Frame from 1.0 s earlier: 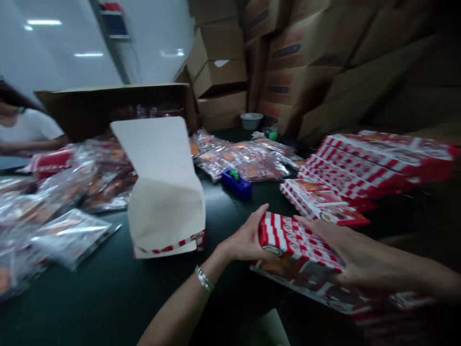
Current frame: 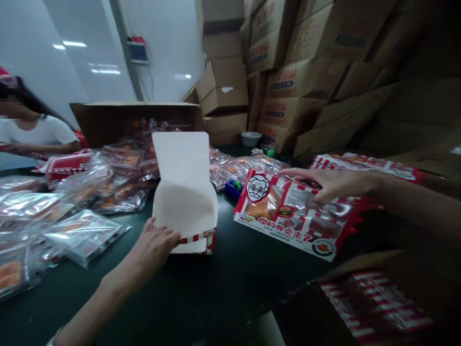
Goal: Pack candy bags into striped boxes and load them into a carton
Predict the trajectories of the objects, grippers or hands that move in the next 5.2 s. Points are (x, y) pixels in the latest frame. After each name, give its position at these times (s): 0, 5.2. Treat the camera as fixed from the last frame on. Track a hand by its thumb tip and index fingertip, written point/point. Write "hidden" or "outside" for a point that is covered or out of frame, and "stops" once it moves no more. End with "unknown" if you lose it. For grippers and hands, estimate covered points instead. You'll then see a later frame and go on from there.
display carton with white lid: (185, 204) (224, 207)
stack of red-and-white striped boxes: (295, 213) (203, 237)
right hand: (306, 199)/(277, 172) (339, 214)/(337, 216)

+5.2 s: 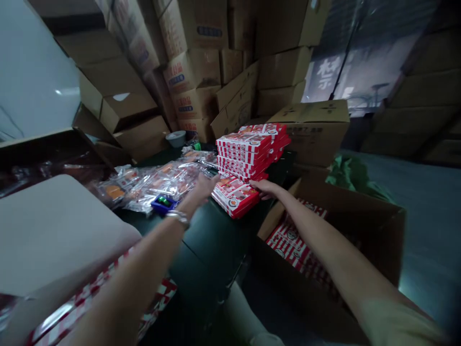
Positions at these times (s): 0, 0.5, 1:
stack of red-and-white striped boxes: (235, 195) (221, 207) (214, 216)
right hand: (246, 187)/(247, 189) (230, 189)/(228, 187) (216, 200)/(214, 200)

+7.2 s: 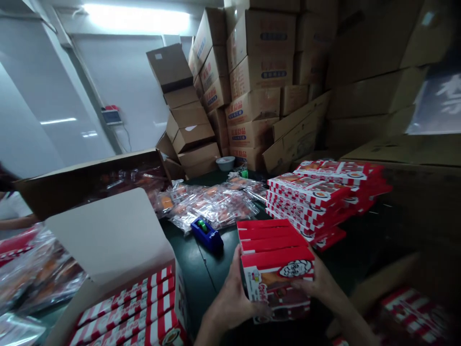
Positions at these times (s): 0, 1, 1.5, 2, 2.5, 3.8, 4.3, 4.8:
stack of red-and-white striped boxes: (274, 267) (276, 268) (275, 270) (273, 269) (273, 267) (271, 260) (273, 259) (263, 265)
left hand: (269, 328)/(250, 255) (259, 218)/(251, 225) (253, 218)/(250, 220) (250, 232)/(258, 221) (253, 228)/(256, 223) (231, 246)/(241, 231) unknown
right hand: (291, 278)/(288, 228) (293, 282)/(287, 229) (296, 285)/(293, 234) (290, 282)/(287, 245) (291, 277)/(286, 242) (284, 272)/(284, 226) (287, 262)/(277, 241) (282, 279)/(265, 246)

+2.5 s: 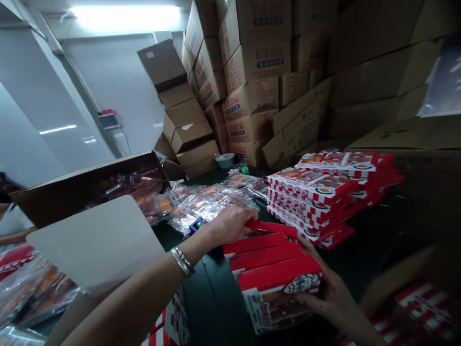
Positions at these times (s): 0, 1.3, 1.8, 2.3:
stack of red-and-white striped boxes: (274, 274) (272, 265) (275, 263) (263, 272)
left hand: (251, 231)/(254, 226) (226, 254)/(239, 235) unknown
right hand: (294, 285)/(288, 244) (286, 279)/(286, 227) (289, 267)/(279, 243) (283, 289)/(265, 250)

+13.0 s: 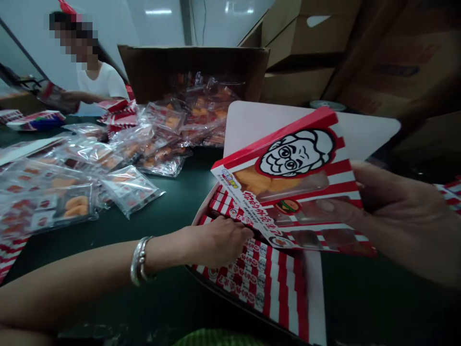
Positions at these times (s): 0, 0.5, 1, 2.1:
single striped candy box: (299, 187) (278, 200) (256, 219) (291, 229)
left hand: (236, 245)/(252, 239) (239, 242)/(269, 249) (205, 231)/(217, 227) (256, 232)/(323, 228)
right hand: (307, 204)/(301, 175) (299, 208)/(290, 188) (270, 225)/(252, 197) (340, 227)/(315, 224)

